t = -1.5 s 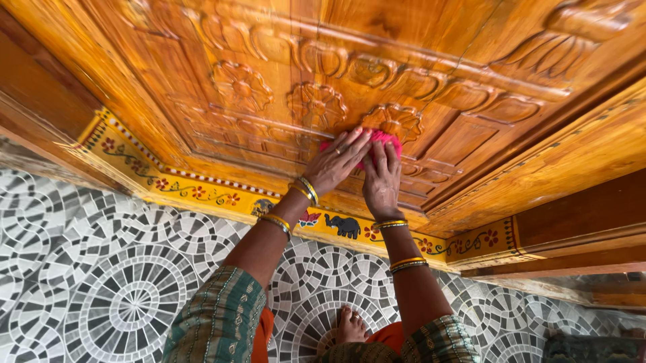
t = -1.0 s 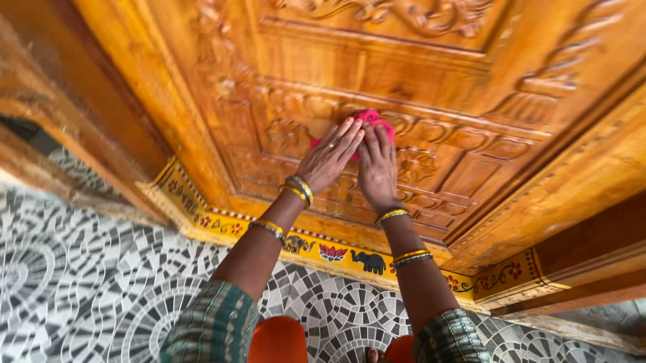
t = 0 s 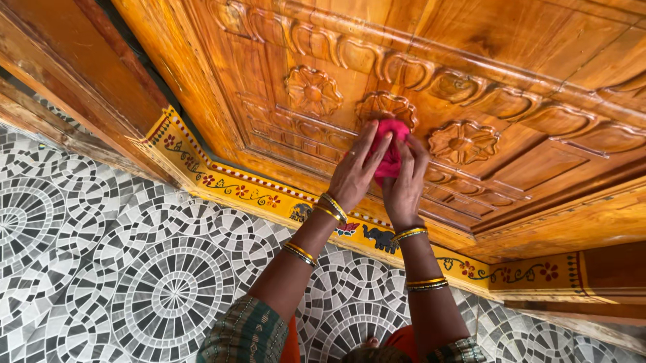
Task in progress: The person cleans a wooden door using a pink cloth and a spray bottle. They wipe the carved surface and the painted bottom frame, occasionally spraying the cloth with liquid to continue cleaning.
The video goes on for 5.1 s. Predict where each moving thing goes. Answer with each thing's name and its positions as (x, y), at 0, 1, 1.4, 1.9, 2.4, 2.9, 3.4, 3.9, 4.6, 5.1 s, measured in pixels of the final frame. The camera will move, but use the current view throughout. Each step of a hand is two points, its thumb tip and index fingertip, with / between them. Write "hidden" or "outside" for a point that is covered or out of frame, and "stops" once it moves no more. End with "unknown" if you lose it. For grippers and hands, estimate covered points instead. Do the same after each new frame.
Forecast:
pink cloth: (389, 144) (457, 46) outside outside outside outside outside outside outside outside
carved wooden door: (414, 75) (414, 75) (414, 75) (414, 75) (414, 75) (414, 75) (414, 75) (475, 28) (533, 6) outside
left hand: (369, 165)/(389, 135) (419, 77)/(452, 48) outside outside (551, 10)/outside unknown
right hand: (393, 169)/(398, 142) (479, 76)/(464, 30) outside outside (612, 24)/outside unknown

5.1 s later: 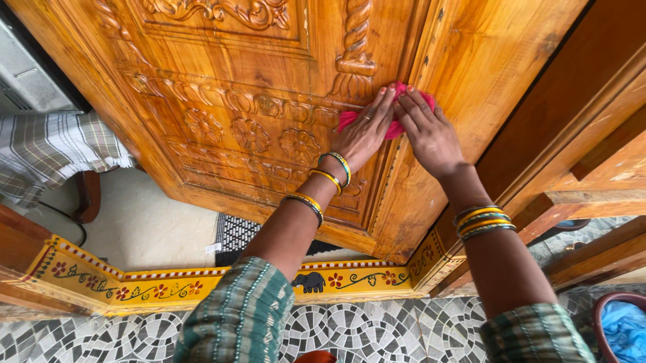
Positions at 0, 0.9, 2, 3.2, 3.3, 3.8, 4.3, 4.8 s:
pink cloth: (396, 109) (449, 68) (424, 130) (427, 127) (426, 136) (408, 175) (397, 191) (391, 207)
carved wooden door: (262, 104) (294, 112) (286, 118) (296, 123) (294, 124) (280, 129) (269, 140) (256, 148)
left hand: (380, 120)/(397, 95) (435, 82)/(462, 48) (413, 140)/(438, 117) (421, 143)/(445, 121) (419, 153)/(442, 131) (407, 187)/(425, 172) (402, 204)/(419, 191) (398, 218)/(415, 206)
right hand: (413, 122)/(399, 99) (438, 89)/(475, 43) (440, 144)/(439, 123) (432, 146)/(449, 121) (429, 156)/(445, 132) (408, 189)/(425, 170) (396, 205)/(417, 191) (392, 219)/(414, 205)

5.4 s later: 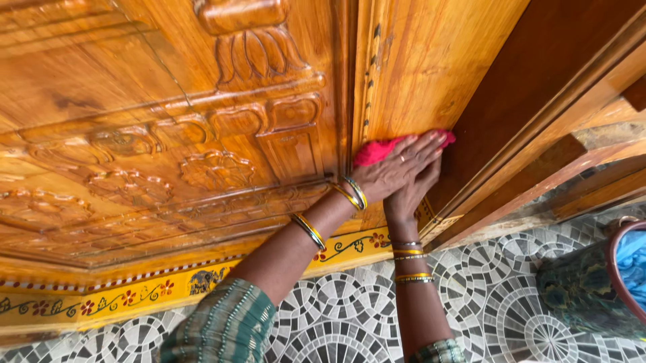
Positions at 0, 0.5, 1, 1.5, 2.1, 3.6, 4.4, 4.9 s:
pink cloth: (396, 148) (385, 178) (361, 209) (392, 194) (374, 226) (289, 230) (329, 219) (320, 212)
carved wooden door: (141, 137) (157, 132) (159, 135) (157, 131) (173, 129) (161, 131) (161, 131) (182, 118)
left hand: (414, 169)/(441, 146) (398, 195)/(421, 174) (373, 228)/(390, 214) (377, 207)/(396, 189) (357, 233)/(372, 221) (286, 248)/(293, 234) (312, 244)/(310, 215) (302, 233)/(308, 217)
right hand: (400, 160)/(436, 148) (377, 192)/(413, 179) (367, 217)/(387, 203) (365, 201)/(401, 190) (364, 225)/(387, 213) (308, 227)/(285, 225) (341, 218)/(344, 212) (317, 217)/(325, 211)

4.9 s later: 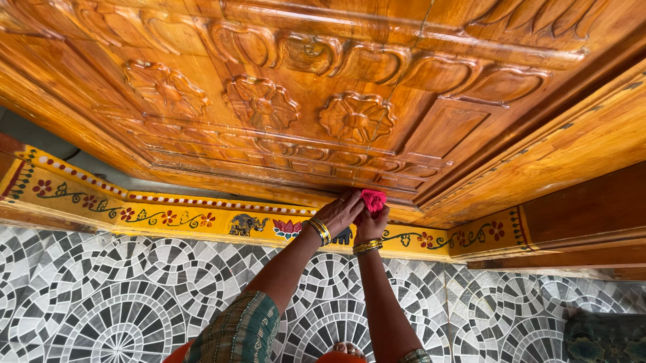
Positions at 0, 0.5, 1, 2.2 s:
pink cloth: (372, 200) (377, 197) (373, 197) (379, 174)
left hand: (350, 216)/(362, 202) (359, 216)/(367, 204) (369, 221)/(369, 198) (370, 196)/(383, 188)
right hand: (365, 204)/(375, 200) (384, 208)/(389, 197) (381, 212)/(382, 196) (388, 196)/(389, 179)

